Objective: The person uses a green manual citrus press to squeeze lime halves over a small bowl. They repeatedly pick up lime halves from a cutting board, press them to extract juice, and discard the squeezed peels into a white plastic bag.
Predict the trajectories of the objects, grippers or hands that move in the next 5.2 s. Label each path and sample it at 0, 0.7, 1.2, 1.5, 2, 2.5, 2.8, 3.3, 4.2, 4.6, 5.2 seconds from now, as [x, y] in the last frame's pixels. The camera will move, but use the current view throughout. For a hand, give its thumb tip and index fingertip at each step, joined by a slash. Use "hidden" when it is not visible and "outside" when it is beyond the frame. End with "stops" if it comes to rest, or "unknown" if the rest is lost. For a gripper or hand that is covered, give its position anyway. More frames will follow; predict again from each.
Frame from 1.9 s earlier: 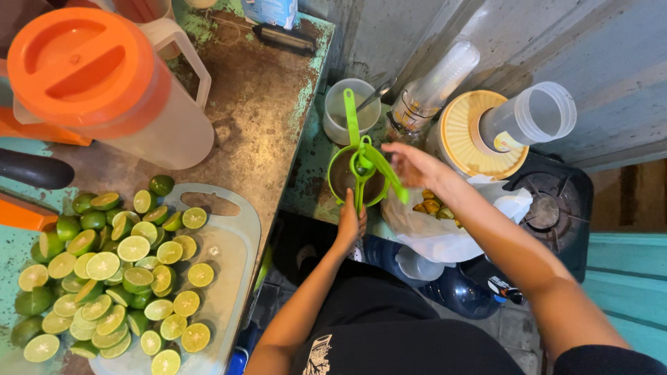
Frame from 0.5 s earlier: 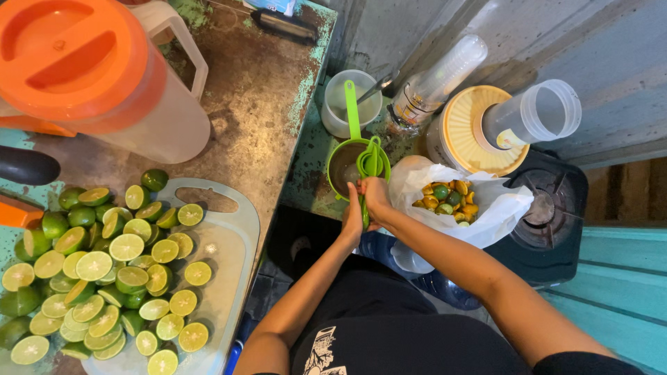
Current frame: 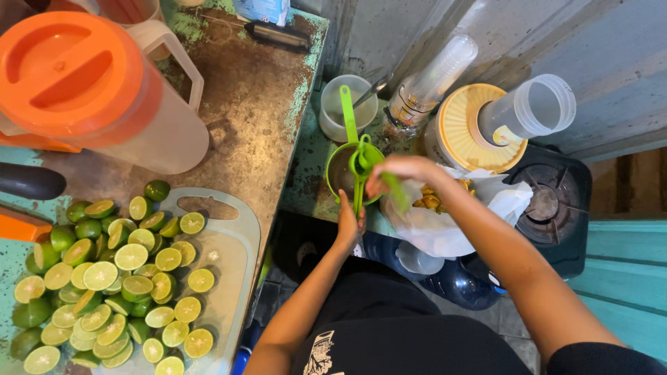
lime half: [192, 222] [192, 222] [192, 222] [192, 222] [194, 219] [374, 169] [372, 170] [364, 168] [362, 166] hidden hidden
left hand: [339, 192]/[359, 216] [348, 192]/[359, 221] [341, 189]/[353, 216] [343, 189]/[352, 214] [345, 187]/[352, 214] [355, 190]/[360, 217] [359, 192]/[362, 220] [358, 190]/[361, 219] [350, 188]/[358, 217] [348, 186]/[359, 216] [356, 189]/[383, 208]
right hand: [376, 169]/[370, 187] [360, 183]/[361, 171] [462, 185]/[455, 183] [404, 182]/[405, 179] [190, 237]/[172, 213] [366, 172]/[382, 165] [364, 175]/[376, 166] [373, 173]/[370, 165] [417, 107]/[402, 99] [390, 140]/[388, 158] [379, 189]/[375, 188]

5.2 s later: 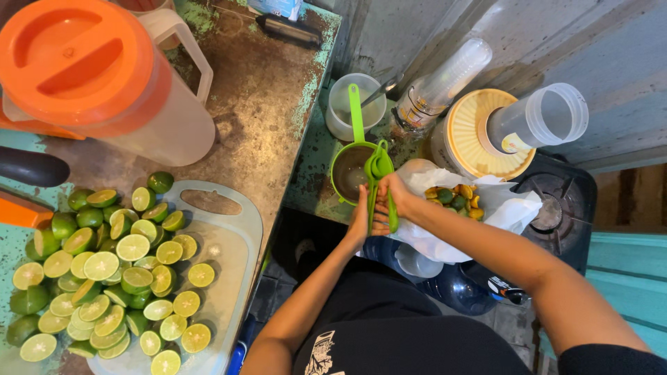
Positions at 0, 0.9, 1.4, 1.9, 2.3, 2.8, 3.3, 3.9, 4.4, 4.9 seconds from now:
green citrus press: [379, 167] [367, 168] [366, 164] [377, 165] [363, 164] [368, 162] [378, 165] [368, 159] [355, 161] [346, 167]
lime half: hidden hidden [364, 168] [387, 171] [440, 190] hidden hidden hidden hidden hidden
pile of lime halves: [108, 271] [108, 271] [108, 271] [108, 271] [108, 271] [108, 271] [108, 271] [108, 271] [108, 271] [109, 288]
left hand: [359, 188]/[384, 208] [353, 194]/[374, 216] [354, 190]/[362, 218] [357, 192]/[365, 221] [349, 191]/[357, 219] [353, 189]/[356, 216] [353, 186]/[372, 206] [352, 198]/[353, 219] [330, 216]/[329, 213] outside
right hand: [382, 189]/[378, 189] [368, 186]/[369, 196] [380, 154]/[369, 159] [396, 178]/[394, 171] [446, 183]/[448, 177] [433, 110]/[433, 92] [381, 177]/[379, 176] [363, 173]/[364, 179] [356, 175]/[364, 166] [39, 254]/[23, 246]

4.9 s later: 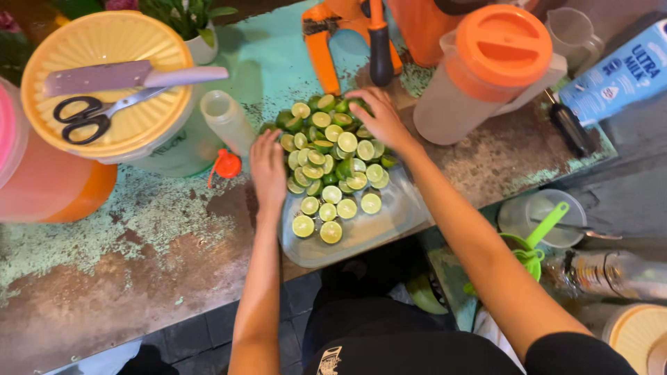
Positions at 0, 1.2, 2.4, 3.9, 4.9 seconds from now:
lime half: hidden hidden hidden [545, 291] [595, 282]
pile of lime halves: [328, 156] [341, 160] [342, 151] [356, 141] [356, 141]
left hand: [274, 144]/[274, 131] [315, 146]/[314, 130] [354, 186]/[331, 174] [482, 268]/[490, 266] [483, 284]/[482, 273]
right hand: [353, 110]/[350, 101] [385, 129]/[394, 120] [378, 199]/[369, 187] [559, 296]/[538, 286] [615, 290]/[579, 277]

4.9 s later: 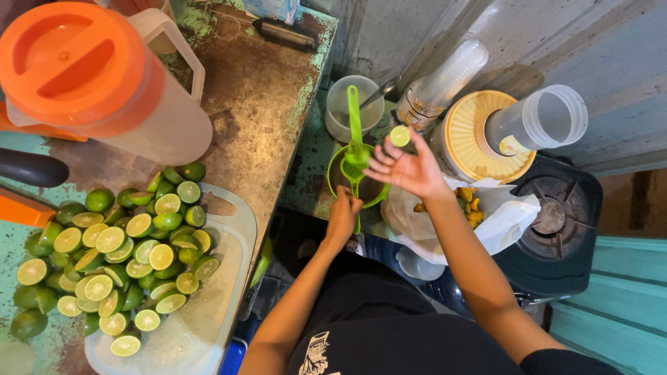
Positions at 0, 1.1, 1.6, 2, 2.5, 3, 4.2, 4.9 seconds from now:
green citrus press: [355, 164] [367, 166] [363, 165] [367, 166] [380, 169] [372, 170] [365, 164] [364, 168]
lime half: [400, 135] [364, 170] [362, 169] hidden hidden hidden hidden hidden
left hand: [359, 200]/[350, 193] [367, 201]/[356, 196] [364, 200]/[355, 193] [366, 199]/[351, 190] [369, 197]/[359, 193] [391, 217]/[384, 216] [351, 188]/[362, 204] [353, 192]/[362, 210]
right hand: [413, 128]/[390, 142] [364, 178]/[362, 165] [418, 115]/[397, 117] [389, 134]/[390, 132] [388, 180]/[368, 180] [376, 189]/[367, 189] [370, 166]/[369, 181] [362, 185]/[362, 174]

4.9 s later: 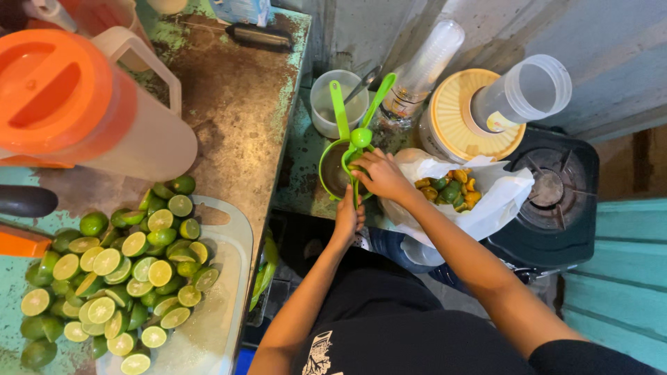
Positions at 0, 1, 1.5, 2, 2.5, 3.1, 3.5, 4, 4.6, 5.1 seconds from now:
lime half: [197, 252] [197, 252] [200, 253] [270, 196] [358, 163] [364, 165] [364, 162] [361, 161] [361, 161] hidden
right hand: [355, 177]/[354, 166] [289, 225]/[275, 215] [207, 267]/[193, 240] [289, 195]/[272, 190] [355, 176]/[359, 157] [362, 170]/[357, 162] [362, 170]/[361, 159] [366, 169]/[360, 159] [417, 93]/[401, 92] [384, 139]/[380, 159]

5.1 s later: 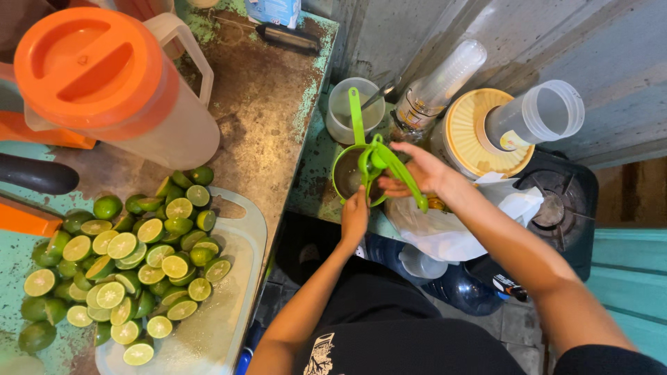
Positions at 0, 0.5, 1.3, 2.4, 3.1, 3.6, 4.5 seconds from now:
lime half: [206, 220] [206, 220] [206, 220] [206, 220] [206, 220] [204, 219] [381, 167]
left hand: [361, 187]/[369, 204] [357, 185]/[377, 206] [356, 191]/[376, 191] [361, 193]/[366, 216] [363, 190]/[366, 214] [357, 184]/[362, 207] [361, 188]/[364, 212]
right hand: [393, 147]/[386, 166] [385, 184]/[372, 180] [370, 191]/[367, 187] [370, 183]/[368, 172] [461, 187]/[462, 188] [224, 238]/[196, 220] [376, 172]/[382, 158]

